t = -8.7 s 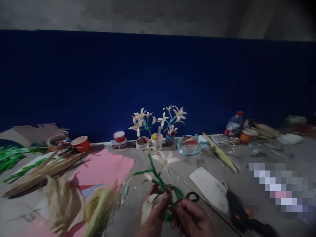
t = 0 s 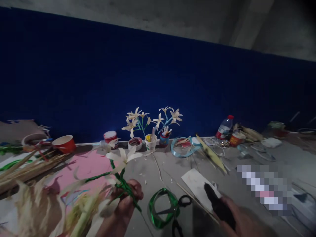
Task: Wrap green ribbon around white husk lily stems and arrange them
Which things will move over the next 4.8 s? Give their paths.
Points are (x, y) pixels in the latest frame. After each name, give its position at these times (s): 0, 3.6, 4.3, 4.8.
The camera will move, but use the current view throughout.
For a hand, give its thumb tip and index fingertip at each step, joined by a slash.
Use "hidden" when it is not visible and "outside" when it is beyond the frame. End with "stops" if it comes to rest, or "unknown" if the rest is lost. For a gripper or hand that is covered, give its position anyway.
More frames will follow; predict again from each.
white husk lily branch with green stem: (120, 178) (144, 179) stops
black hot glue gun: (220, 208) (230, 209) stops
thin wooden stick: (200, 205) hidden (175, 212) hidden
left hand: (136, 193)/(134, 195) (156, 200)/(153, 194) unknown

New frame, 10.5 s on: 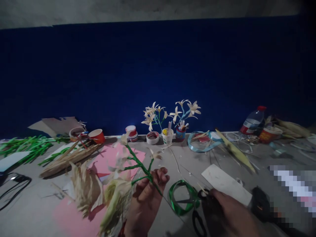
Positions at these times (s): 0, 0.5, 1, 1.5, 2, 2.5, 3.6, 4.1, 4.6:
white husk lily branch with green stem: (146, 171) (163, 175) (163, 175) (163, 175) (164, 175) (164, 175) (165, 179) (161, 176) (156, 176)
thin wooden stick: (206, 194) (225, 208) stops
left hand: (151, 181)/(150, 186) (171, 190)/(172, 187) (173, 194)/(177, 194) (173, 195)/(173, 194) (171, 193)/(170, 191) (172, 193)/(174, 193) (177, 194)/(178, 192) (171, 187)/(173, 186) (164, 188)/(167, 189)
right hand: (218, 204)/(209, 197) (194, 212)/(188, 191) (183, 206)/(178, 205) (184, 194)/(183, 207) (187, 213)/(181, 210) (192, 215)/(194, 229) (195, 212)/(190, 216) (194, 202)/(195, 214) (195, 192)/(199, 205)

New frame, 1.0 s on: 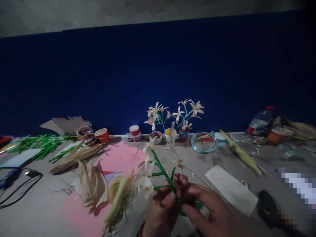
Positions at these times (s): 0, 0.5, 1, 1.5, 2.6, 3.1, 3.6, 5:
white husk lily branch with green stem: (165, 175) (166, 174) (167, 175) (166, 175) (168, 179) (164, 176) (158, 175) (161, 176)
left hand: (176, 194)/(180, 194) (175, 194)/(175, 193) (173, 193)/(173, 191) (174, 193)/(176, 193) (180, 194)/(180, 193) (173, 187)/(175, 186) (167, 187)/(169, 188) (170, 188)/(169, 184)
right hand: (185, 206)/(180, 205) (187, 194)/(185, 208) (189, 213)/(184, 210) (195, 216)/(196, 230) (198, 213)/(192, 216) (197, 203)/(197, 216) (198, 194)/(202, 206) (214, 195)/(208, 193)

